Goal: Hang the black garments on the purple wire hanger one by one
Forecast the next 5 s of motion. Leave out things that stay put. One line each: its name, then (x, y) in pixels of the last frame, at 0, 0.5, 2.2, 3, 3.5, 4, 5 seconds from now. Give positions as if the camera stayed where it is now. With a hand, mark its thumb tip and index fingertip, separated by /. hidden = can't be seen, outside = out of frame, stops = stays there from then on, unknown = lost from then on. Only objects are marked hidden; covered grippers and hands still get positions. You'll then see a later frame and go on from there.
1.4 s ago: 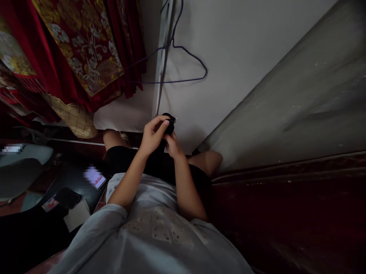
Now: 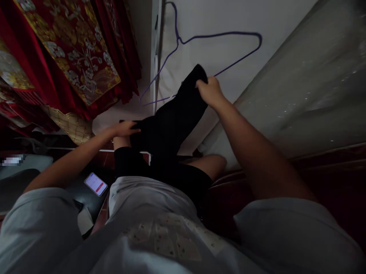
black short-sleeved top: (169, 126) (170, 124) (163, 108) (127, 113) (124, 113) (159, 93) (156, 109)
purple wire hanger: (189, 57) (189, 57) (163, 58) (145, 56) (125, 54) (157, 37) (154, 55)
left hand: (142, 134)/(139, 134) (127, 125)/(124, 127) (130, 70)/(130, 75) (126, 29)/(135, 45) (132, 54)/(128, 60) (145, 106)/(155, 90) (150, 138)/(141, 132)
right hand: (196, 86)/(197, 90) (196, 89)/(190, 96) (231, 62)/(195, 78) (169, 89)/(156, 55) (152, 98)/(155, 64) (179, 66)/(179, 46) (155, 143)/(156, 143)

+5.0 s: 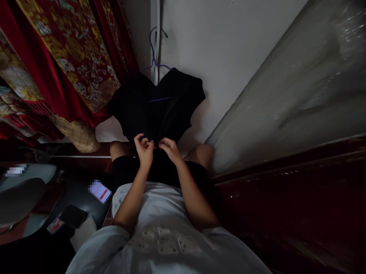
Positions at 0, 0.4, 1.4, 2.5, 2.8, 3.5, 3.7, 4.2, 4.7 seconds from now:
black short-sleeved top: (158, 114) (160, 115) (161, 114) (154, 115) (159, 116) (156, 120) (156, 119) (149, 114) (155, 120)
left hand: (154, 142)/(144, 137) (149, 139)/(147, 138) (153, 146)/(156, 145) (155, 142)/(158, 140) (156, 92)/(157, 79) (152, 86)/(152, 86) (150, 83)/(150, 85) (128, 62)/(128, 68) unknown
right hand: (159, 147)/(159, 147) (159, 144)/(159, 146) (156, 134)/(155, 139) (164, 69)/(163, 70) (162, 72)/(161, 77) (155, 92)/(158, 94) (153, 90)/(157, 93) (154, 111)/(155, 112) (159, 127)/(161, 130)

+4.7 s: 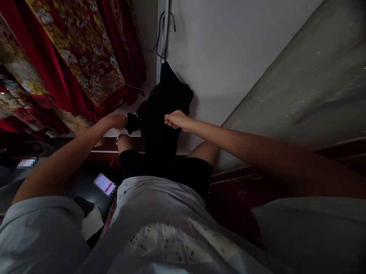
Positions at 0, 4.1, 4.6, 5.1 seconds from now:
black short-sleeved top: (160, 114) (167, 99) (149, 129) (149, 141)
purple wire hanger: (150, 65) (153, 43) (125, 71) (151, 96)
right hand: (164, 121)/(166, 124) (272, 8)/(218, 26) (165, 97)/(160, 88) unknown

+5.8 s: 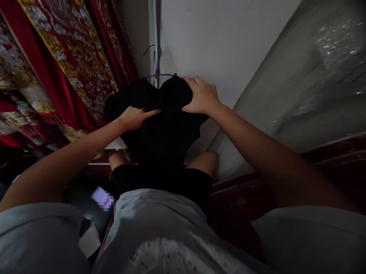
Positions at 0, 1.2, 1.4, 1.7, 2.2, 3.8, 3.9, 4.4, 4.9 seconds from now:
left hand: (143, 119)/(158, 110) (152, 140)/(154, 140) (152, 140)/(153, 139) (154, 140)/(155, 139) (154, 143)/(151, 127) unknown
right hand: (181, 107)/(184, 78) (167, 135)/(165, 131) (159, 149)/(160, 143) (155, 143)/(160, 146) (158, 146)/(164, 149) (158, 138)/(160, 138) (158, 137)/(160, 138) (159, 136)/(160, 136) (164, 94)/(166, 95)

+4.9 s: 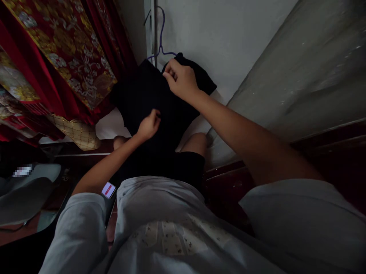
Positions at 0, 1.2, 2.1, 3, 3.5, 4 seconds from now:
black short-sleeved top: (160, 103) (165, 100) (165, 122) (165, 110) (166, 106) (167, 100)
purple wire hanger: (161, 56) (161, 56) (161, 56) (162, 60) (159, 56) (155, 51)
left hand: (160, 119)/(163, 114) (128, 107)/(124, 116) (155, 129)/(150, 133) (135, 79)/(144, 71) unknown
right hand: (162, 73)/(164, 74) (156, 111)/(156, 114) (162, 89)/(160, 86) (202, 71)/(207, 57) unknown

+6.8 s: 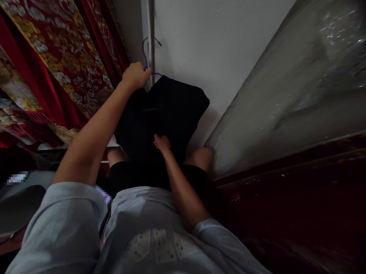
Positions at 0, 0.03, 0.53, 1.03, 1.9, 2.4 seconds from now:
black short-sleeved top: (160, 120) (159, 120) (160, 115) (156, 118) (150, 112) (164, 123)
left hand: (151, 71)/(144, 73) (149, 73)/(143, 74) (156, 145)/(155, 145) (160, 149)/(161, 147) unknown
right hand: (154, 133)/(154, 141) (154, 135)/(154, 143) (154, 137)/(156, 146) (163, 95)/(156, 106) (151, 118)/(150, 128) (161, 131)/(163, 139)

